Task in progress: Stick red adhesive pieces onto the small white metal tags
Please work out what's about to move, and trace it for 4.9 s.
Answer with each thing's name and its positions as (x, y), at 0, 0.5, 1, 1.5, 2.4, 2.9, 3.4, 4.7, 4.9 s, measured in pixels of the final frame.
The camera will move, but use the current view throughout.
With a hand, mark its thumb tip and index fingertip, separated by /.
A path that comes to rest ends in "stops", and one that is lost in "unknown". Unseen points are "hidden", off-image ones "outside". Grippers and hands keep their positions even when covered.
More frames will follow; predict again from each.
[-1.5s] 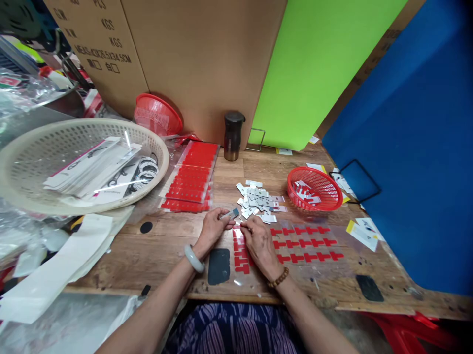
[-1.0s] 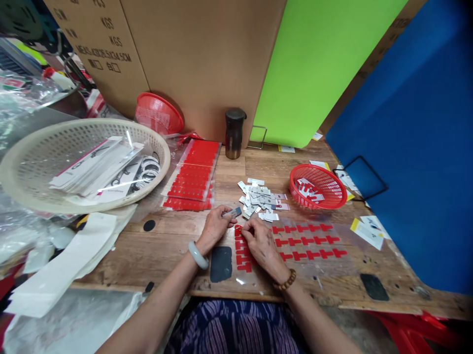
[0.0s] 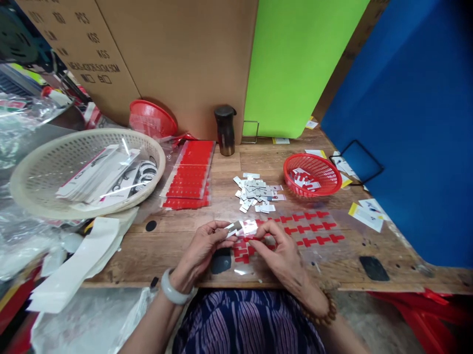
small white metal tag: (234, 228) (245, 242) (249, 242) (249, 242) (249, 241) stops
red adhesive piece: (248, 239) (255, 242) stops
left hand: (231, 231)/(230, 225) (253, 249)/(250, 235) (258, 251)/(254, 237) (258, 251)/(255, 237) (260, 249)/(255, 237) (255, 242)/(248, 234) (257, 245)/(248, 234) stops
right hand: (255, 239)/(259, 242) (265, 245)/(266, 247) (265, 246)/(265, 249) (265, 247)/(264, 248) (264, 248)/(263, 248) (262, 245)/(261, 249) (264, 241)/(261, 244) (268, 233)/(266, 225) (266, 232)/(261, 238)

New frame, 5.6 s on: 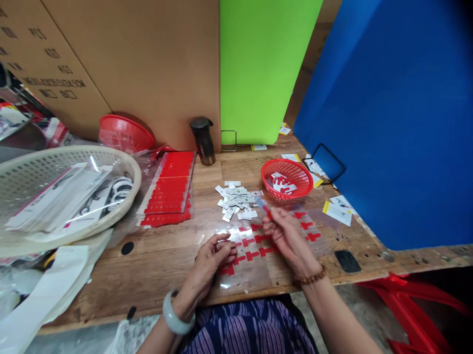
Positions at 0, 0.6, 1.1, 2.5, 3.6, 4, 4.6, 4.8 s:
small white metal tag: hidden hidden hidden (235, 245) (210, 233) (213, 225) stops
left hand: (236, 246)/(231, 237) (238, 248)/(233, 242) (237, 247)/(233, 242) (235, 247)/(236, 250) (214, 233)/(211, 232) (216, 226)/(213, 226) stops
right hand: (268, 213)/(267, 217) (249, 216)/(247, 218) (251, 210)/(246, 207) (240, 244)/(235, 236) (236, 248)/(232, 251) (228, 240)/(225, 241) (228, 242)/(224, 245) (229, 246)/(226, 252)

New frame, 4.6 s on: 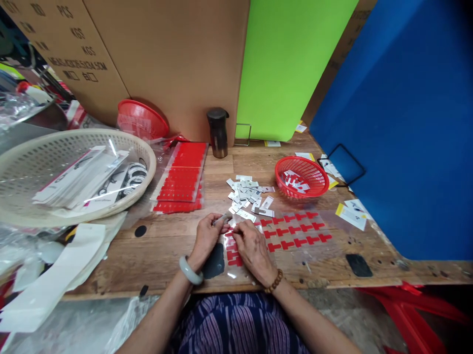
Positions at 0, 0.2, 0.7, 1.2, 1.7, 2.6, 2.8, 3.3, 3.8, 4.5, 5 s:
small white metal tag: (225, 218) (226, 217) (230, 228) (236, 245) (238, 245) (238, 244) (237, 241) (235, 243) (236, 243) (237, 241) (271, 200)
red adhesive piece: hidden (232, 234) (243, 237) (243, 247) (244, 247) (245, 247) (244, 244) (244, 245) (244, 246) (247, 244) (279, 206)
left hand: (228, 218)/(225, 218) (228, 218)/(226, 218) (235, 236)/(231, 226) (243, 256)/(243, 242) (246, 256)/(246, 242) (248, 250)/(246, 241) (247, 247)/(244, 238) (244, 248)/(241, 240) (248, 249)/(243, 240) (247, 248)/(243, 239) (248, 240)/(239, 229)
right hand: (239, 234)/(234, 237) (239, 238)/(236, 243) (249, 236)/(252, 239) (253, 246)/(253, 250) (255, 247)/(254, 250) (253, 248)/(252, 251) (252, 248)/(252, 252) (253, 242)/(251, 246) (253, 242)/(251, 245) (258, 232)/(253, 230) (283, 208)/(281, 213)

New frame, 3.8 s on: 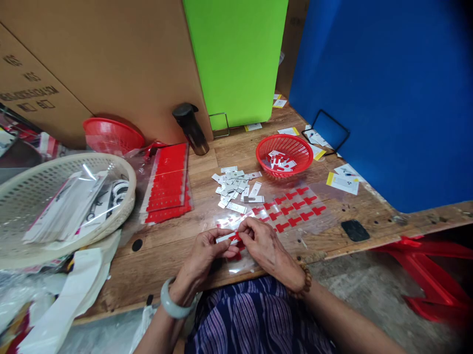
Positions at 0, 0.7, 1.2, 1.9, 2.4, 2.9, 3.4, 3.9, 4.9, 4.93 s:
small white metal tag: (225, 237) (227, 235) (252, 187) hidden hidden hidden hidden hidden hidden hidden
small white metal tag: (256, 199) (256, 199) (256, 199) (246, 199) (231, 222) (227, 227) (223, 224) (223, 224) (228, 234) (227, 234)
red adhesive piece: (234, 238) (237, 235) (261, 192) hidden hidden hidden hidden hidden hidden hidden
left hand: (236, 241)/(234, 233) (236, 240)/(234, 231) (235, 232)/(229, 223) (239, 234)/(233, 225) (235, 228)/(234, 231) (226, 231)/(227, 233) (225, 224)/(224, 225) (224, 224)/(223, 225) (229, 242)/(229, 228) (229, 243)/(230, 228)
right hand: (243, 233)/(240, 236) (245, 222)/(243, 220) (263, 193)/(264, 198) (250, 200)/(248, 200) (231, 224)/(230, 214) (230, 227)/(228, 218) (240, 255)/(237, 258) (241, 256)/(234, 257) (247, 233)/(250, 235) (247, 232)/(249, 235)

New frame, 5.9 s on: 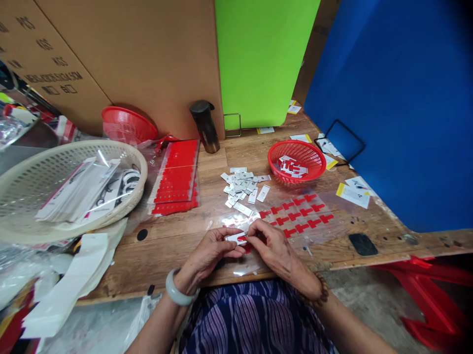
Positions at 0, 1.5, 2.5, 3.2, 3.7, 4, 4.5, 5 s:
small white metal tag: (236, 237) (234, 236) (234, 235) (280, 168) hidden hidden hidden hidden
small white metal tag: (242, 208) (242, 208) (242, 208) (242, 208) (240, 209) (240, 205) (233, 231) (238, 237)
red adhesive piece: (242, 239) (243, 236) (246, 235) (284, 178) hidden hidden hidden hidden
left hand: (242, 246)/(243, 232) (244, 240)/(240, 232) (245, 240)/(240, 230) (240, 230)/(235, 225) (242, 229)/(238, 223) (239, 226)/(237, 223) (235, 226)/(237, 229) (239, 235)/(242, 236)
right hand: (253, 237)/(250, 241) (252, 234)/(250, 239) (258, 227)/(256, 215) (283, 185)/(283, 187) (249, 213)/(245, 210) (248, 212)/(247, 214) (237, 224)/(239, 220) (243, 229)/(241, 225)

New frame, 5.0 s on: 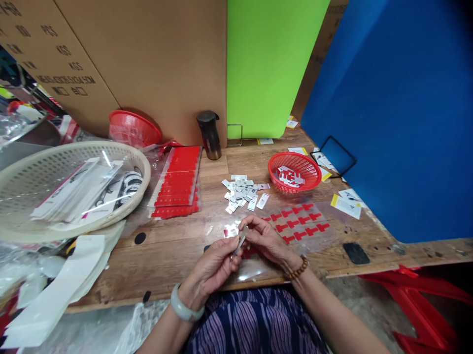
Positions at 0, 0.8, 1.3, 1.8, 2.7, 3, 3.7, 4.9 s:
small white metal tag: (240, 242) (225, 226) (229, 228) (228, 228) (235, 243) stops
red adhesive piece: hidden (233, 246) (233, 246) (236, 248) (242, 244) stops
left hand: (241, 240)/(243, 241) (228, 226)/(225, 228) (231, 229)/(228, 230) (231, 229)/(228, 229) (239, 252)/(240, 237) (241, 251)/(243, 237) stops
right hand: (245, 234)/(242, 230) (242, 246)/(239, 249) (245, 247)/(239, 249) (245, 253)/(242, 259) (251, 240)/(251, 244) stops

